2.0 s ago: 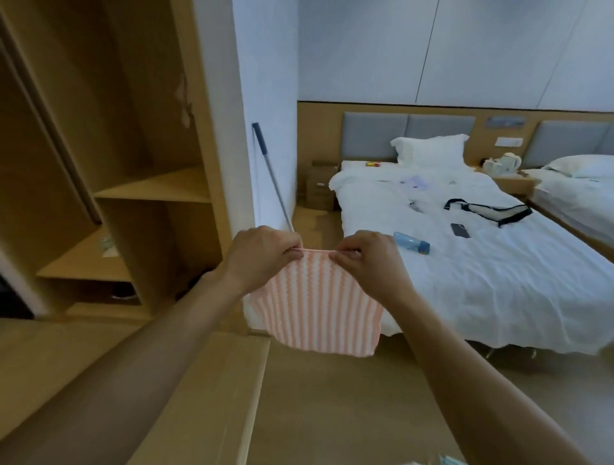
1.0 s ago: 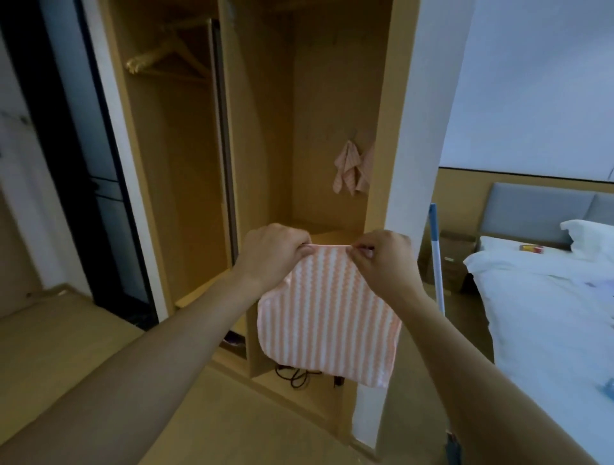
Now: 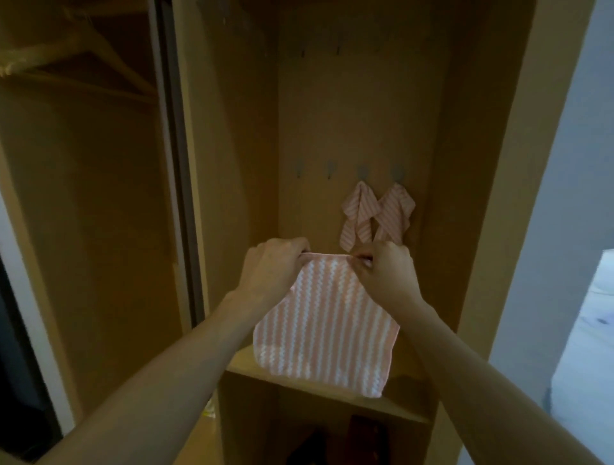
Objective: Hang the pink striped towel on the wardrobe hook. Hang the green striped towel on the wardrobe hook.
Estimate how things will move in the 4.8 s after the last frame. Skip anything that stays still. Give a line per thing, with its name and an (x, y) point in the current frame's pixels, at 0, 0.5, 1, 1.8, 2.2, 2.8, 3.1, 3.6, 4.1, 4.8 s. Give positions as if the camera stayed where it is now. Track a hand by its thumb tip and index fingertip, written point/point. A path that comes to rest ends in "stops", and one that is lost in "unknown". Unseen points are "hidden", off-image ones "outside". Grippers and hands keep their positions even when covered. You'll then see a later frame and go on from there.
pink striped towel: (327, 326) (315, 276) (322, 233) (328, 215) stops
left hand: (314, 250)/(305, 256) (302, 215)/(298, 219) (311, 189)/(310, 195) (319, 176)/(316, 182) (316, 192)/(314, 196) (313, 215)/(312, 206) (312, 240)/(313, 226) (319, 293)/(320, 272) (351, 448)/(349, 400) outside
right hand: (353, 257)/(351, 267) (331, 220)/(334, 228) (338, 190)/(342, 199) (343, 175)/(344, 178) (341, 191)/(338, 201) (330, 217)/(336, 214) (327, 244)/(336, 230) (338, 301)/(352, 282) outside/(389, 425) unknown

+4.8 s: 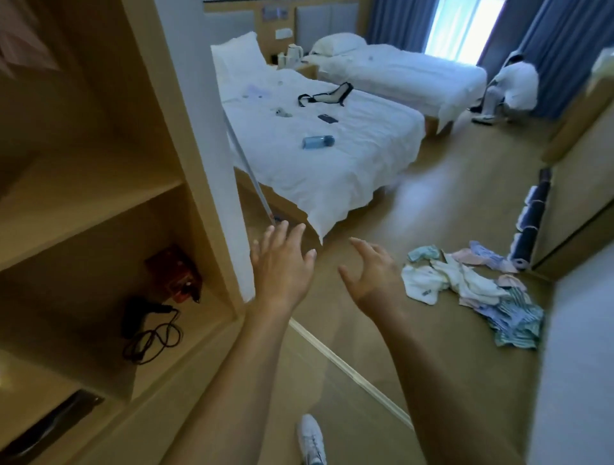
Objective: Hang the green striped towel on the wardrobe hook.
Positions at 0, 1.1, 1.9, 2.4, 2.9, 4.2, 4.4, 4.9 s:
green striped towel: (515, 304) (515, 304) (515, 304) (515, 304) (515, 304) (510, 307) (525, 299) (586, 235)
left hand: (312, 245)/(301, 219) outside (613, 228)/outside (602, 216)/(601, 208) (599, 229)/(597, 224) (525, 293)/(527, 294) (532, 281)/(531, 284) (591, 221)/(588, 219)
right hand: (340, 264)/(351, 237) outside outside outside outside (533, 301)/(537, 297) (536, 289)/(535, 291) (597, 228)/(601, 227)

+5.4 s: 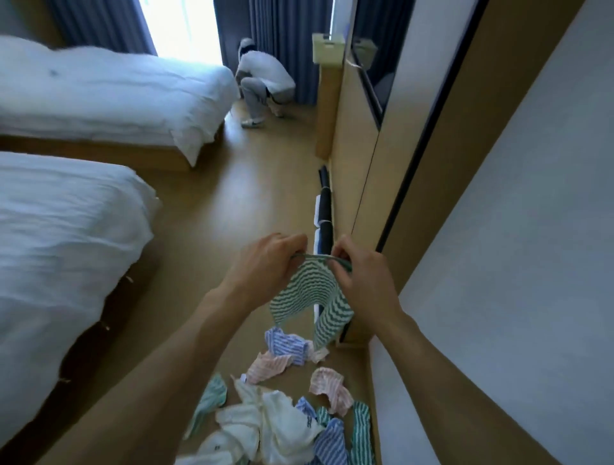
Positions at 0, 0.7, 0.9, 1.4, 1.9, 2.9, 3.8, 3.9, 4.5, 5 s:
green striped towel: (315, 295) outside outside hidden hidden hidden hidden hidden hidden hidden
left hand: (302, 255)/(298, 256) outside unknown
right hand: (327, 260)/(335, 261) outside unknown

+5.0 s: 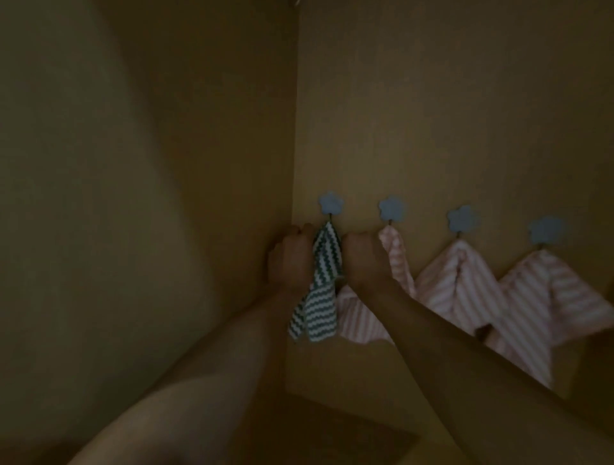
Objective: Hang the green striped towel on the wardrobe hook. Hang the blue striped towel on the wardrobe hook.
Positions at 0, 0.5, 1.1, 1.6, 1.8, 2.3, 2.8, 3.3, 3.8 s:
green striped towel: (321, 283) (322, 266) (322, 266) (322, 266) (322, 266) (322, 266) hidden hidden hidden
left hand: (312, 241)/(309, 242) (303, 315)/(301, 290) outside unknown
right hand: (349, 243)/(344, 254) (363, 332)/(366, 308) outside unknown

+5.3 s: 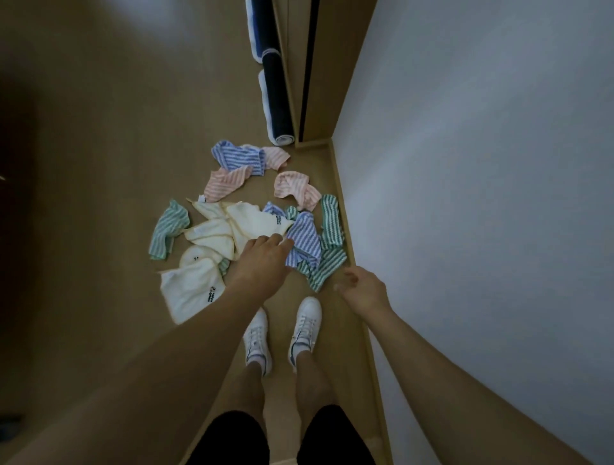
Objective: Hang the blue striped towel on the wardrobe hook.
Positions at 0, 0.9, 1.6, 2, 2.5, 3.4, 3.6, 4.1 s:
blue striped towel: (303, 240) (310, 236) (311, 194) (200, 87) hidden hidden hidden hidden
left hand: (289, 269)/(289, 243) (301, 241)/(304, 237) (286, 174)/(289, 172) (122, 6)/(126, 10) unknown
right hand: (332, 285)/(339, 277) (323, 254)/(321, 257) (335, 190)/(328, 185) (232, 8)/(218, 14) unknown

